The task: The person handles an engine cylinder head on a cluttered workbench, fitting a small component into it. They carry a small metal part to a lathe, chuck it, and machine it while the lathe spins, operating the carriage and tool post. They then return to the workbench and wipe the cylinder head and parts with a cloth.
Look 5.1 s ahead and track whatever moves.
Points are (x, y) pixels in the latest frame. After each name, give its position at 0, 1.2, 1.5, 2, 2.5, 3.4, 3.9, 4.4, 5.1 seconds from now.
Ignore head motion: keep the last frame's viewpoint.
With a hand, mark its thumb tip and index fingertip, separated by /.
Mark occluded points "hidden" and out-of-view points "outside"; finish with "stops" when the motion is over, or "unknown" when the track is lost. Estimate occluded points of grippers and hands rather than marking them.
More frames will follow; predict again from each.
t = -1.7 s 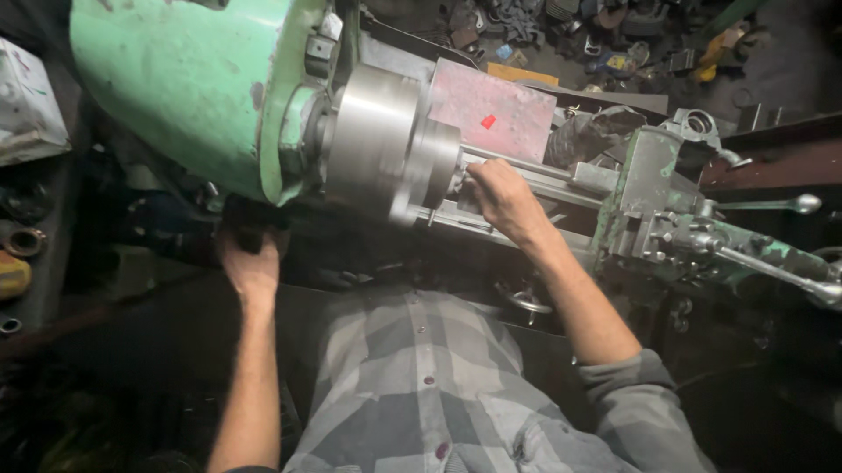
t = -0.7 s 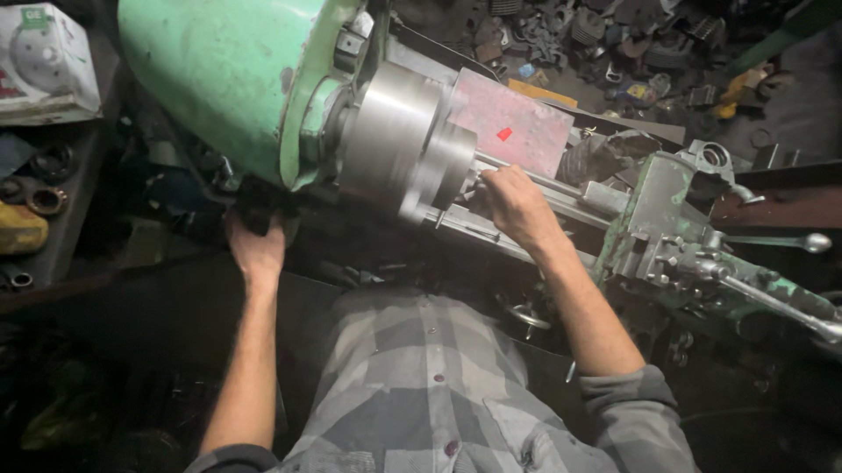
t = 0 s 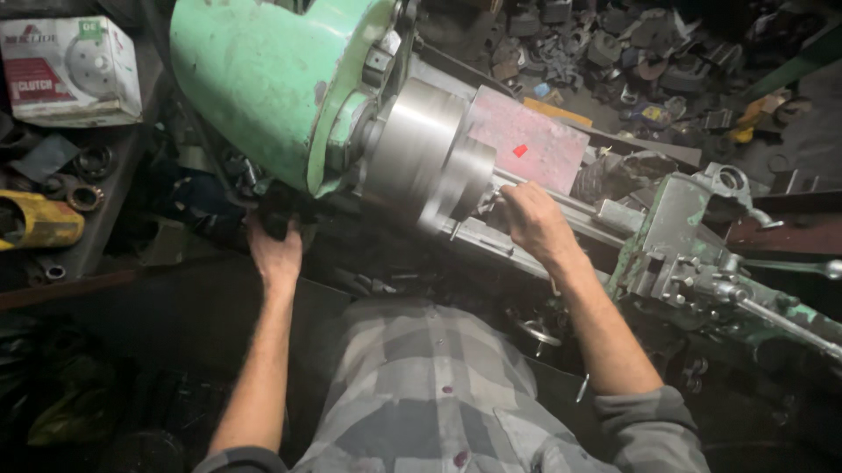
small piece of emery paper: (500, 204) (498, 202) (495, 202) (498, 203) (494, 203) (501, 218) (463, 307) (491, 289) (462, 294)
lathe switch lever: (275, 223) (276, 225) (277, 226) (278, 225) (274, 226) (271, 234) (290, 259) stops
left hand: (297, 212)/(252, 197) (296, 220)/(269, 205) (299, 219)/(263, 203) (296, 216)/(265, 201) (293, 216)/(252, 200) (291, 222)/(257, 203) (446, 337)/(461, 321) (466, 309)/(474, 290) (456, 325)/(460, 302)
right hand: (502, 205)/(501, 193) (504, 207)/(502, 191) (505, 205)/(502, 191) (504, 206)/(501, 190) (502, 204)/(499, 191) (506, 208)/(509, 205) (473, 291)/(464, 283) (509, 304)/(502, 297) (469, 288)/(468, 274)

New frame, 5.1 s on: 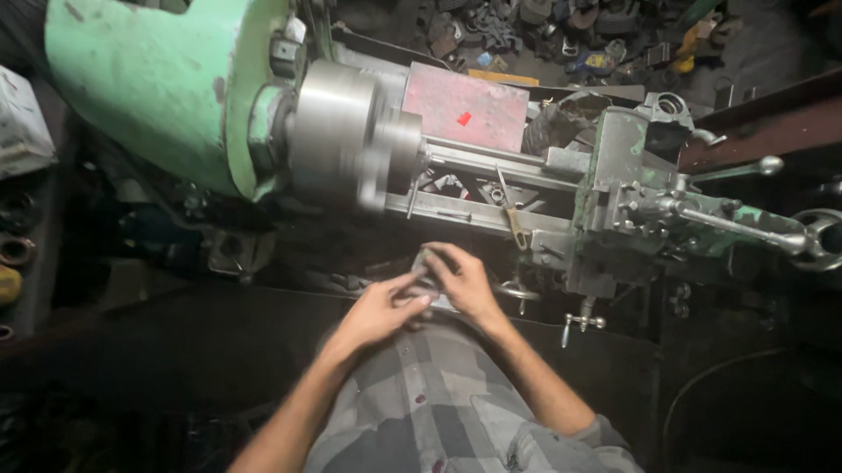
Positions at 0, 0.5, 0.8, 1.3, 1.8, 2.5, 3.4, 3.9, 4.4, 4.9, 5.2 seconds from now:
small piece of emery paper: (424, 267) (453, 170) (439, 165) (434, 164) (439, 167) (435, 167) (457, 174) (436, 166) (435, 163) (455, 184) (441, 168)
lathe switch lever: (242, 267) (232, 250) stops
left hand: (422, 298)/(423, 275) (239, 234)/(210, 224) (245, 235)/(219, 223) (248, 241)/(220, 227) (245, 240)/(217, 230) (243, 239)/(201, 233) (249, 238)/(216, 231) stops
right hand: (429, 259)/(427, 246) (455, 173)/(456, 157) (441, 169)/(436, 154) (439, 170)/(434, 153) (440, 169)/(438, 155) (440, 170)/(435, 156) (463, 178)/(458, 162) (441, 170)/(437, 153) (440, 170)/(437, 151) (461, 191)/(460, 177) (446, 171)/(445, 156)

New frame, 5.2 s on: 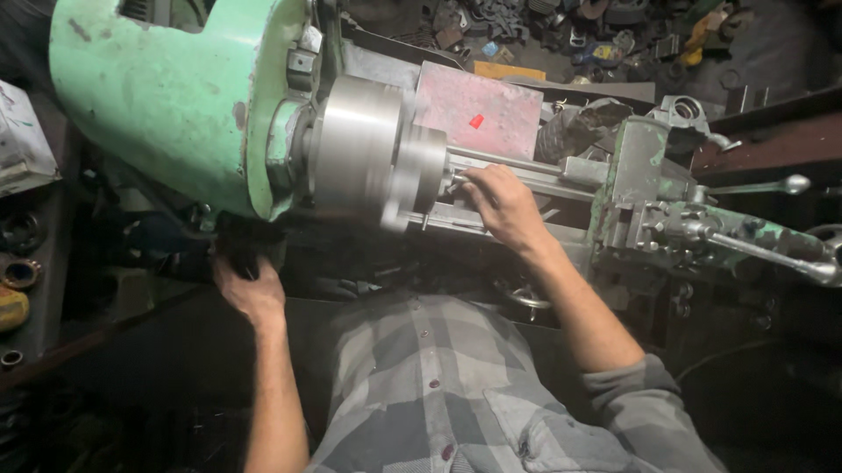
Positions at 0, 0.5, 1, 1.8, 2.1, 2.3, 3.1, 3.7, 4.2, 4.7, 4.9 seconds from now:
steel lathe chuck: (375, 154) (375, 154) (375, 154) (375, 154) (375, 154) (375, 154) (377, 148) (375, 142) (373, 137) stops
T-handle chuck key: hidden hidden hidden (385, 275) (385, 272) (454, 195) (548, 175) (470, 156) (436, 189) (463, 170) (467, 167)
lathe switch lever: (245, 265) (246, 263) (246, 264) (199, 267) (201, 262) (198, 257) (234, 289) stops
left hand: (261, 252)/(224, 247) (259, 249)/(226, 239) (262, 246)/(216, 241) (176, 255)/(167, 244) (174, 243)/(168, 234) (188, 235)/(174, 226) (344, 202)/(324, 161) (338, 143)/(286, 109) (428, 200)/(423, 182) (434, 189)/(416, 171) (440, 184)/(418, 173)
right hand: (469, 191)/(468, 176) (466, 190)/(462, 173) (464, 190)/(463, 176) (384, 267)/(391, 255) (407, 265)/(405, 252) (437, 207)/(449, 190) (533, 176)/(542, 174) (459, 165)/(468, 150) (443, 209)/(436, 167) (591, 133)/(586, 115) (571, 114)/(564, 103)

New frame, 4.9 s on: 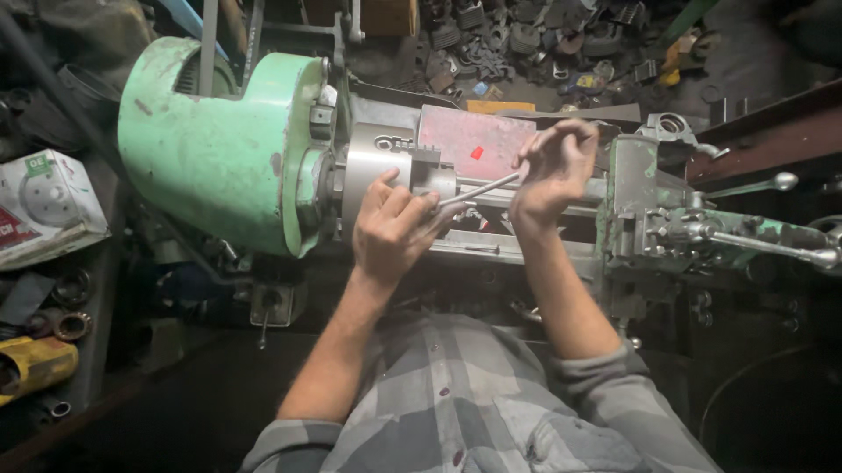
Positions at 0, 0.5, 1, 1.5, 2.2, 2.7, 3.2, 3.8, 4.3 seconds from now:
engine valve: hidden hidden (501, 211) (498, 252) (331, 453) outside outside outside outside
T-handle chuck key: (478, 191) (477, 190) (454, 176) (377, 294) hidden hidden hidden hidden hidden
left hand: (455, 208)/(435, 199) (480, 195)/(439, 196) (465, 182)/(427, 207) (388, 298)/(376, 303) (335, 432)/(342, 425) outside outside outside outside
right hand: (565, 136)/(557, 128) (479, 192)/(474, 187) (503, 206)/(501, 206) (496, 246)/(490, 241) (354, 425)/(345, 415) outside outside outside outside

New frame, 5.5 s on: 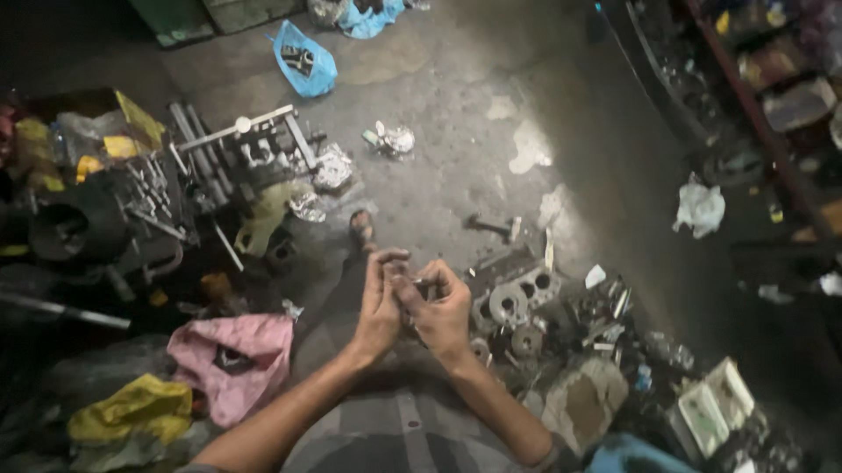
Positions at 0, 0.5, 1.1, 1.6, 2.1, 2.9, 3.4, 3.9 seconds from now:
engine valve: (418, 281) outside outside outside outside outside outside outside
left hand: (396, 270)/(406, 258) outside outside outside outside outside outside outside
right hand: (399, 281)/(422, 293) (399, 8)/outside outside outside outside outside outside outside

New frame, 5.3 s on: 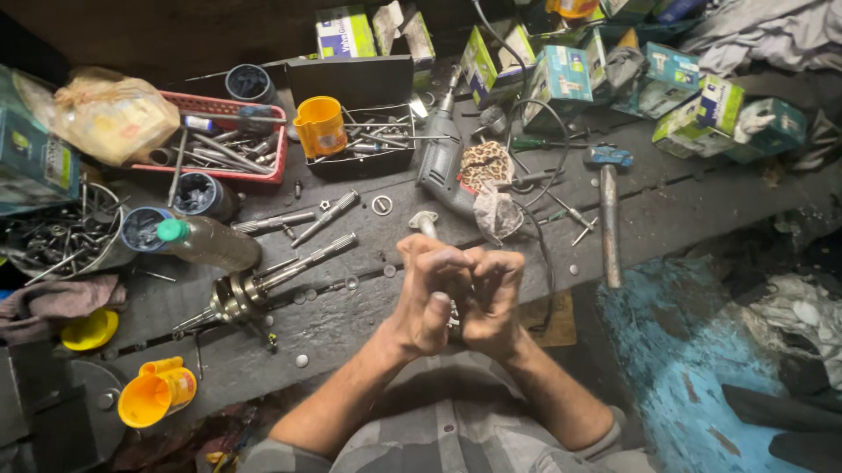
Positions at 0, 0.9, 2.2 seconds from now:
leopard-print cloth rag: (491, 188) (479, 194) (376, 221)
left hand: (447, 302)/(459, 257) (463, 225)/(469, 213) (361, 207)/(377, 192)
right hand: (442, 295)/(480, 270) (493, 218)/(501, 208) (525, 263)/(525, 265)

